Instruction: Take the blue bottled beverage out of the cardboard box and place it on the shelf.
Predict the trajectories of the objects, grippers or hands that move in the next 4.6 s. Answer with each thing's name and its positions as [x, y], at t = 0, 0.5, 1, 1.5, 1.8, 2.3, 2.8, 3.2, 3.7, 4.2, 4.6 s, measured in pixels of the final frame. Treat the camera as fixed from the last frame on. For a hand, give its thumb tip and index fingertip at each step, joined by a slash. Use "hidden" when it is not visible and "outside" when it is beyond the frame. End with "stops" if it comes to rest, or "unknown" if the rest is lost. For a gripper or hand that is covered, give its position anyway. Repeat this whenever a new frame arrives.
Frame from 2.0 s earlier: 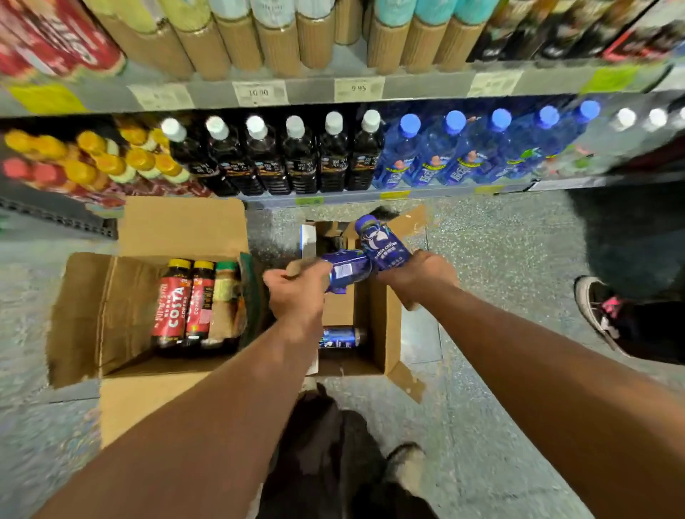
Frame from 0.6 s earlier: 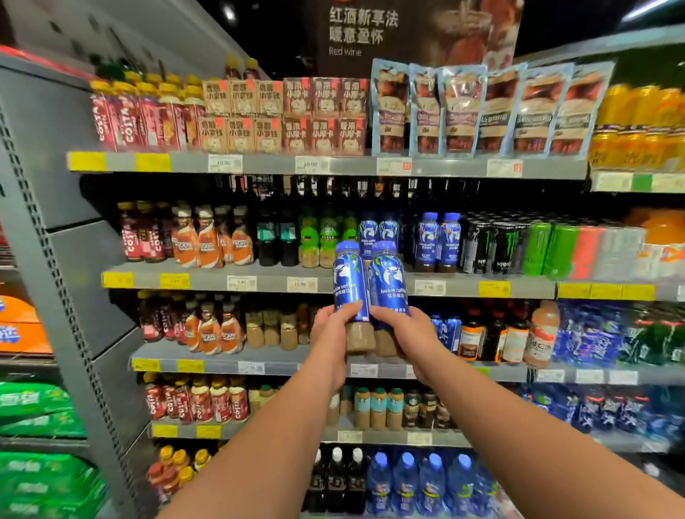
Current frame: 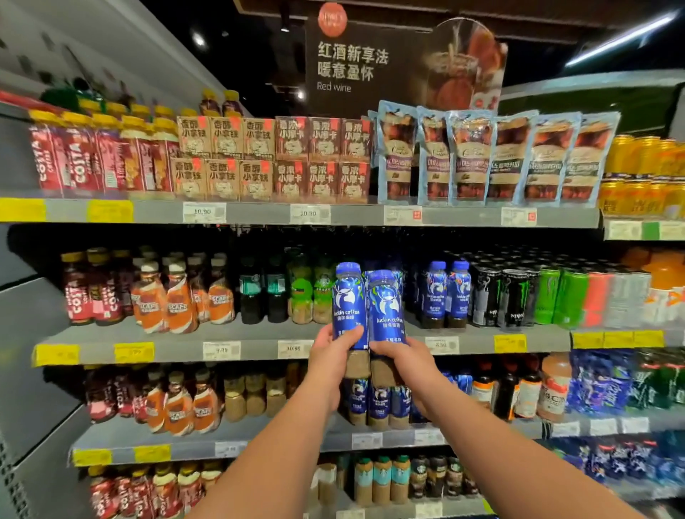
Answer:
blue Luckin latte bottle: [350, 319] [363, 289] [368, 291] [367, 299] [368, 299] [366, 289] stops
blue Luckin latte bottle: [385, 323] [392, 288] [395, 289] [391, 296] [391, 297] [391, 291] stops
left hand: [362, 329]/[352, 322] [375, 301]/[358, 288] [379, 304]/[363, 289] [378, 315]/[362, 300] [380, 317]/[365, 303] [346, 356]/[343, 348] [355, 478]/[347, 471] outside outside outside outside
right hand: [370, 346]/[371, 339] [377, 308]/[384, 301] [382, 311]/[388, 302] [378, 317]/[387, 309] [380, 320]/[391, 311] [387, 369]/[390, 362] [381, 479]/[385, 466] outside outside outside outside

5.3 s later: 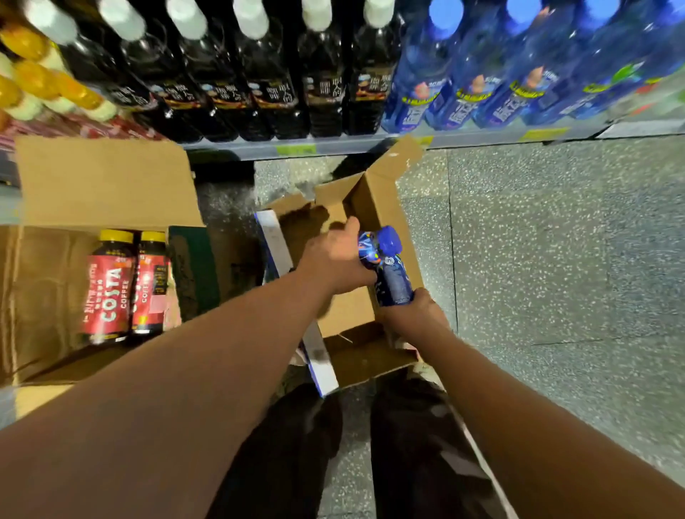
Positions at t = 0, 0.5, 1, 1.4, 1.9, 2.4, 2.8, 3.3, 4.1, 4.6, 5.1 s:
blue Luckin black coffee bottle: [366, 250] [386, 253] hidden hidden hidden hidden hidden hidden hidden hidden hidden
blue Luckin latte bottle: [393, 276] [529, 208] hidden hidden hidden hidden hidden hidden hidden hidden hidden
narrow cardboard box with white flap: [342, 284] [336, 342] stops
left hand: [375, 272]/[357, 239] [426, 219]/[398, 180] unknown
right hand: [375, 311]/[401, 302] [437, 282]/[480, 236] unknown

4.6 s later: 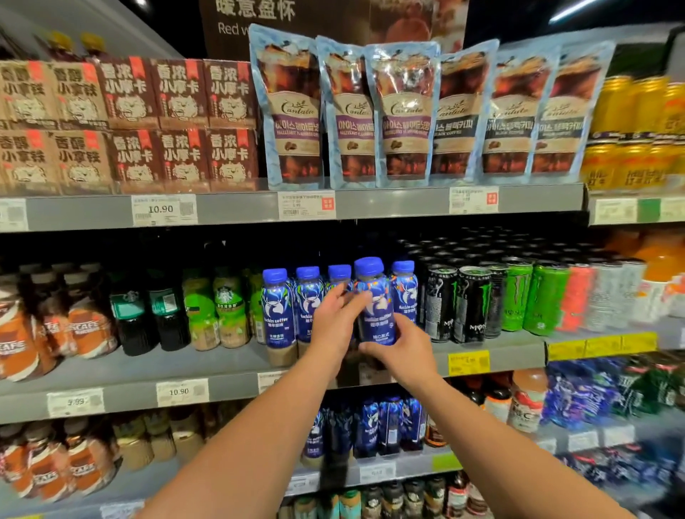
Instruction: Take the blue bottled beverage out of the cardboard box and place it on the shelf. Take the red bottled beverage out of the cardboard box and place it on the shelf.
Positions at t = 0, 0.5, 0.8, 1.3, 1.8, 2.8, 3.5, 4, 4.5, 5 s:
blue Luckin black coffee bottle: [374, 314] [421, 303] [413, 300] [413, 304] [412, 305] [412, 305] [412, 305] hidden hidden hidden
left hand: [366, 293]/[356, 283] [365, 300]/[366, 306] [376, 299]/[381, 309] [379, 304]/[386, 315] [369, 351]/[364, 342] outside outside outside outside outside
right hand: [358, 345]/[374, 327] [402, 330]/[415, 318] [394, 326]/[407, 314] [396, 334]/[414, 320] [406, 349]/[416, 343] outside outside outside outside outside

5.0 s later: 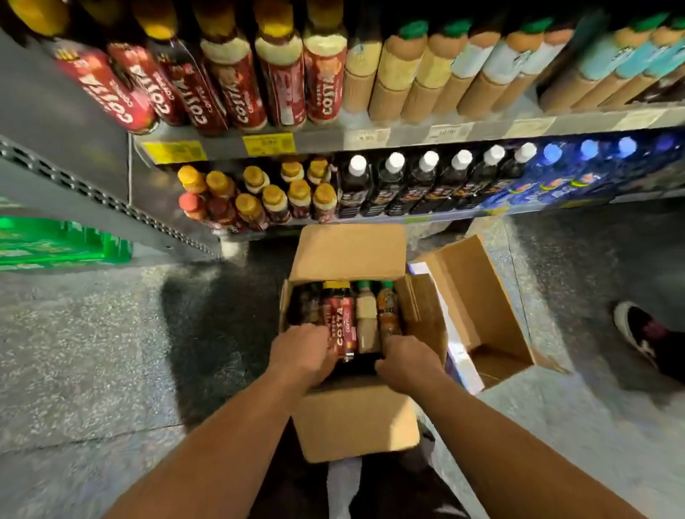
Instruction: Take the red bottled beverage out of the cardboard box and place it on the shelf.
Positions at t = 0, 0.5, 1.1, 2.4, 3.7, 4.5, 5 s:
red Costa coffee bottle: [350, 321] [347, 314] [345, 316] [442, 309] hidden hidden hidden
left hand: [333, 346]/[327, 346] [342, 329]/[317, 316] [328, 328]/[319, 317] [311, 416]/[271, 331] unknown
right hand: [379, 362]/[384, 355] [346, 340]/[345, 328] [335, 333]/[349, 328] [323, 487]/[356, 307] unknown

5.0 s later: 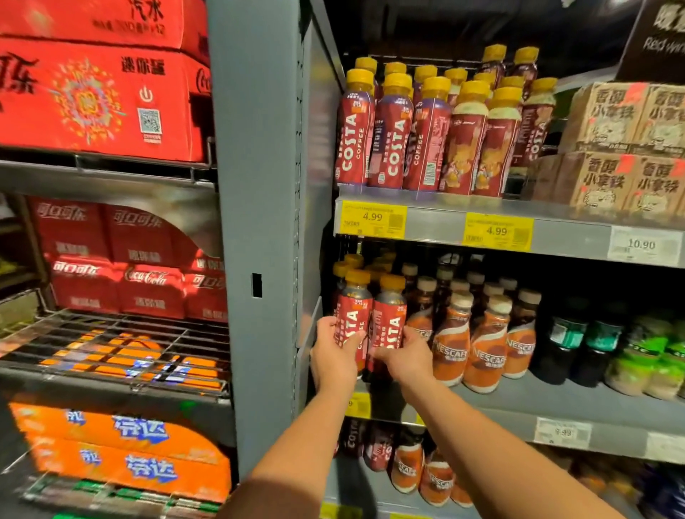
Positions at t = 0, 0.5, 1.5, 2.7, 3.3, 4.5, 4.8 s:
left hand: [360, 329]/[343, 321] [339, 351]/[321, 337] [432, 518]/[416, 499] outside outside outside outside
right hand: [367, 350]/[384, 332] [367, 357]/[379, 336] outside/[471, 511] outside outside outside outside

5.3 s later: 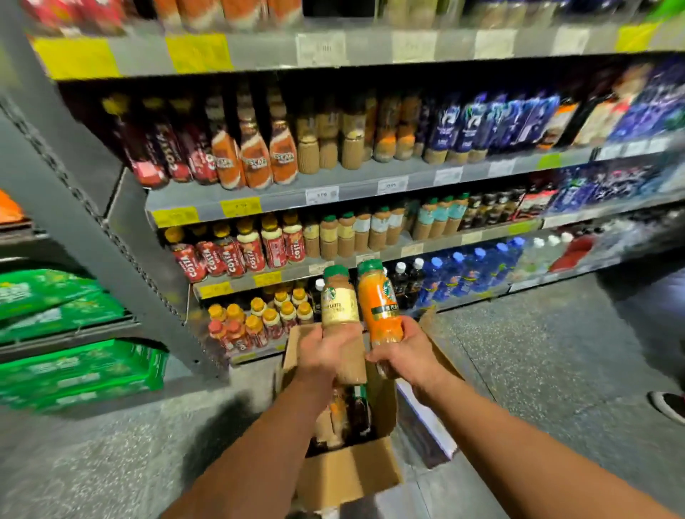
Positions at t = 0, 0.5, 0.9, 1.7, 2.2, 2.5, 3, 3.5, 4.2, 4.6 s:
cream-label Starbucks bottle: [341, 321] [349, 280] [349, 214] [369, 164] [369, 146] [363, 136] [364, 145] [364, 149] [364, 149] hidden
orange-label Starbucks bottle: [381, 316] [408, 279] [403, 215] [405, 169] [395, 138] [388, 133] [389, 141] [388, 145] [388, 145] hidden
left hand: [359, 332]/[350, 325] [388, 276]/[349, 267] [379, 199]/[349, 199] [390, 157]/[373, 152] [387, 147]/[373, 141] [378, 136]/[366, 130] [378, 147]/[361, 139] [363, 174]/[348, 162] [313, 320]/[312, 314] [333, 364]/[330, 364]
right hand: [366, 361]/[380, 327] [385, 346]/[404, 296] [384, 242]/[394, 224] [392, 179]/[395, 174] [385, 149]/[395, 139] [379, 148]/[390, 133] [374, 152]/[388, 140] [391, 171]/[393, 159] [342, 328]/[344, 324] [363, 354]/[368, 358]

